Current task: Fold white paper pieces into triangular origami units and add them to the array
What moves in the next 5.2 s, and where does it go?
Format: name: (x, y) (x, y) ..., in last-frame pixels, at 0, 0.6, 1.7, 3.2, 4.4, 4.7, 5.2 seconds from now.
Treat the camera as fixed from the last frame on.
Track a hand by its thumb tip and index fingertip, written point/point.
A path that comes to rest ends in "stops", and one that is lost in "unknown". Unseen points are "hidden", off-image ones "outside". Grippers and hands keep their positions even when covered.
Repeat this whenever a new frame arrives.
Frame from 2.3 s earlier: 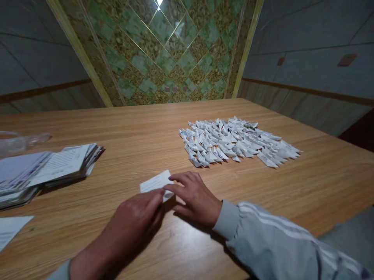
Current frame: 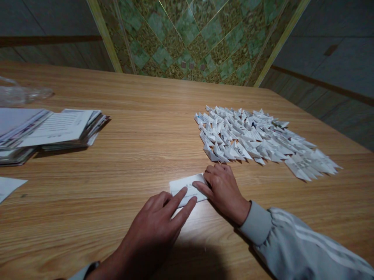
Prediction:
small white printed paper piece: (188, 190) (187, 189) (192, 190) (190, 199) (187, 185) stops
left hand: (175, 210)/(192, 200) (179, 214)/(193, 202) (180, 208)/(183, 208) (180, 209)/(184, 208) (174, 208)/(185, 201) (176, 209)/(182, 202) (170, 211)/(186, 199)
right hand: (195, 182)/(204, 186) (192, 188)/(198, 177) (206, 184)/(200, 181) (199, 196)/(200, 201) (194, 182)/(200, 187) (192, 182)/(199, 184) (191, 182)/(198, 183)

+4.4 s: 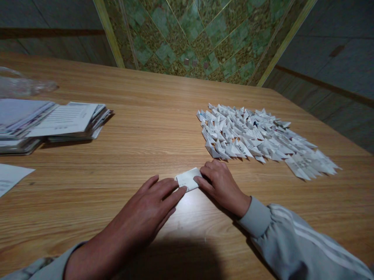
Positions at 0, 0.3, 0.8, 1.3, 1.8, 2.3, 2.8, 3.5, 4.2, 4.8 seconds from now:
small white printed paper piece: (189, 180) (188, 180) (188, 180) (187, 180) (186, 181) (187, 177) (189, 178) (194, 174) (186, 178) (184, 184)
left hand: (175, 200)/(187, 195) (177, 202)/(183, 195) (172, 204)/(187, 193) (178, 205)/(184, 198) (178, 205)/(184, 198) (180, 205)/(187, 198) (174, 199)/(185, 190) (176, 199)/(182, 196) (177, 195)/(178, 193) (178, 194)/(178, 196)
right hand: (195, 177)/(201, 182) (193, 177)/(200, 180) (192, 177)/(199, 178) (196, 176)/(200, 175) (197, 181)/(199, 179) (190, 190)/(193, 189) (185, 195)/(193, 190) (192, 188)/(192, 189) (193, 196)/(185, 191) (194, 197)/(185, 194)

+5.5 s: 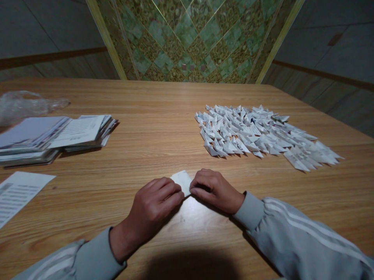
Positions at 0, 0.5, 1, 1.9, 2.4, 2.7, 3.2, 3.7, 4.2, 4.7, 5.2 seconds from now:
small white printed paper piece: (182, 183) (181, 183) (181, 183) (192, 182) (184, 186) (188, 183) (186, 182) (186, 181) (187, 181) (187, 180) (187, 184)
left hand: (182, 196)/(183, 200) (183, 197)/(183, 201) (182, 198)/(182, 201) (193, 220)/(191, 190) (183, 197)/(185, 198) (185, 198)/(182, 199) (182, 189)/(175, 192) (180, 188)/(170, 190) (185, 202)/(189, 197) (182, 194)/(182, 194) (183, 202)/(189, 197)
right hand: (191, 189)/(192, 193) (187, 196)/(190, 197) (186, 198)/(188, 195) (204, 168)/(205, 172) (195, 191)/(185, 189) (193, 197)/(195, 196) (189, 191)/(195, 194) (193, 191)/(196, 191) (196, 190)/(195, 191) (192, 194)/(194, 190) (195, 193)/(194, 191)

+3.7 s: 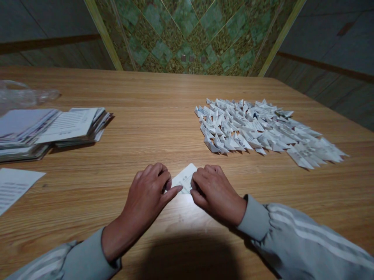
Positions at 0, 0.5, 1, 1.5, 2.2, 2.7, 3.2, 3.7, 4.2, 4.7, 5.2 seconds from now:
left hand: (178, 186)/(168, 188) (184, 202)/(189, 196) (181, 194)/(181, 192) (182, 202)/(188, 196) (183, 206)/(194, 201) (186, 203)/(197, 196) (184, 201)/(192, 196) (180, 198)/(185, 196) (182, 196)/(186, 195) (182, 195)/(187, 194) (178, 190)/(182, 173)
right hand: (193, 189)/(195, 189) (196, 188)/(195, 189) (191, 193)/(193, 188) (194, 191)/(194, 189) (193, 182)/(197, 179) (192, 180)/(196, 178) (200, 174)/(200, 173) (198, 178)/(193, 175) (194, 186)/(191, 187) (187, 192)/(194, 182) (190, 193)/(189, 178)

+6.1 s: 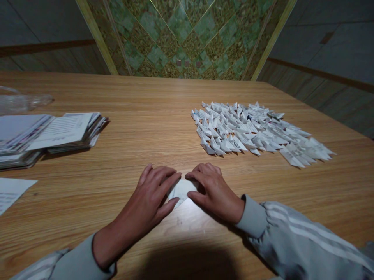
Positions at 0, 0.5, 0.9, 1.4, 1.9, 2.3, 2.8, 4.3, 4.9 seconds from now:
left hand: (175, 196)/(182, 180) (179, 200)/(179, 188) (182, 202)/(176, 193) (182, 203)/(183, 188) (181, 203)/(183, 187) (179, 203)/(182, 188) (179, 203)/(182, 188) (172, 191)/(175, 193) (165, 199)/(177, 192)
right hand: (188, 194)/(186, 181) (189, 194)/(189, 185) (187, 196)/(187, 186) (186, 196)/(184, 188) (186, 195)/(186, 187) (188, 193)/(188, 182) (190, 193)/(198, 183) (184, 190)/(189, 196) (187, 200)/(184, 199)

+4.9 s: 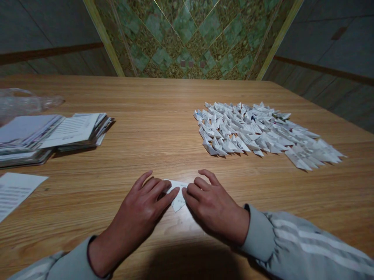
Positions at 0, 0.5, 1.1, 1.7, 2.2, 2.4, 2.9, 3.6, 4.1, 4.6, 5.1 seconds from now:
small white printed paper piece: (179, 194) (179, 193) (182, 197) (183, 197) (184, 185) (184, 185) (185, 182) stops
left hand: (167, 199)/(178, 192) (147, 198)/(163, 189) (177, 195)/(173, 192) (180, 193)/(179, 202) (173, 189)/(175, 195) (176, 195)/(174, 198) (175, 190)/(171, 193) (175, 186)/(168, 189) (179, 191)/(186, 189) (177, 200)/(186, 192) (170, 194)/(179, 187)
right hand: (188, 200)/(185, 199) (196, 202)/(198, 208) (189, 196)/(195, 196) (184, 194)/(189, 199) (190, 183)/(195, 189) (191, 187)/(195, 189) (194, 184)/(199, 186) (196, 182)/(203, 184) (196, 182)/(197, 181) (194, 194)/(196, 197) (197, 187)/(200, 190)

